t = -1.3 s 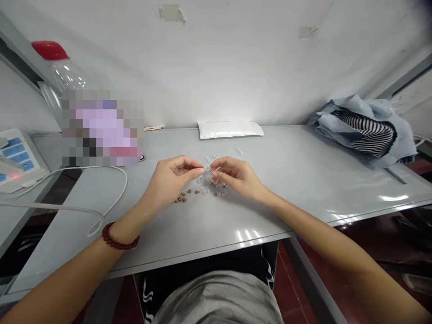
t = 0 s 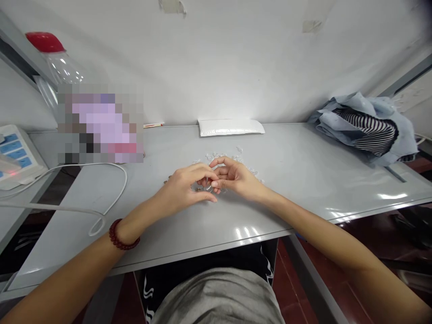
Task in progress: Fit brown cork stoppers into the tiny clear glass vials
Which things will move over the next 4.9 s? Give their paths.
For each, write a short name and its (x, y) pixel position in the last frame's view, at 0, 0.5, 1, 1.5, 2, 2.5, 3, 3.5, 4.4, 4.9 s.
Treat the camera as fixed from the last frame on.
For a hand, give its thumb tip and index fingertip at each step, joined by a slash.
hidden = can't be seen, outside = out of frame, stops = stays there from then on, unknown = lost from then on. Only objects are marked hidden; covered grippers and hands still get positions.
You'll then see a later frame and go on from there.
tiny clear glass vial: (215, 184) (217, 188) (252, 172) hidden hidden hidden hidden hidden hidden hidden
tiny clear glass vial: hidden hidden hidden hidden (235, 178) (230, 178) (217, 181) (216, 179) (251, 178) hidden
small brown cork stopper: hidden hidden hidden (189, 189) (191, 187) (201, 178) (214, 178) (213, 177) hidden hidden
left hand: (220, 197)/(218, 188) (222, 198)/(216, 186) (207, 183)/(206, 178) (184, 187)/(183, 189) (190, 189)/(190, 190) (199, 180)/(201, 184) (213, 178)/(216, 180) (219, 185)/(217, 176) (212, 183)/(209, 178) (179, 194)/(181, 198)
right hand: (212, 184)/(210, 169) (214, 190)/(209, 166) (251, 174)/(249, 171) (254, 183)/(243, 190) (244, 182)/(236, 181) (237, 185)/(230, 186) (219, 183)/(211, 184) (216, 181)/(211, 181) (251, 181)/(253, 182) (257, 190)/(256, 194)

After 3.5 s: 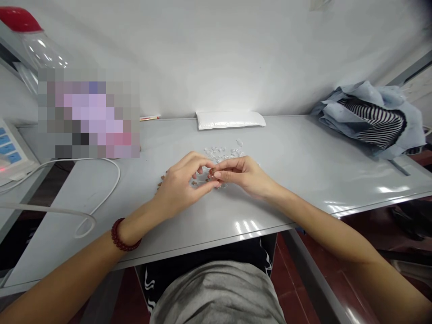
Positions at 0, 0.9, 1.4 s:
tiny clear glass vial: (215, 174) (251, 173) hidden
left hand: (218, 180)/(215, 170) (210, 178)/(207, 172) (177, 189)/(179, 194)
right hand: (214, 175)/(209, 176) (251, 176)/(253, 176) (257, 184)/(257, 188)

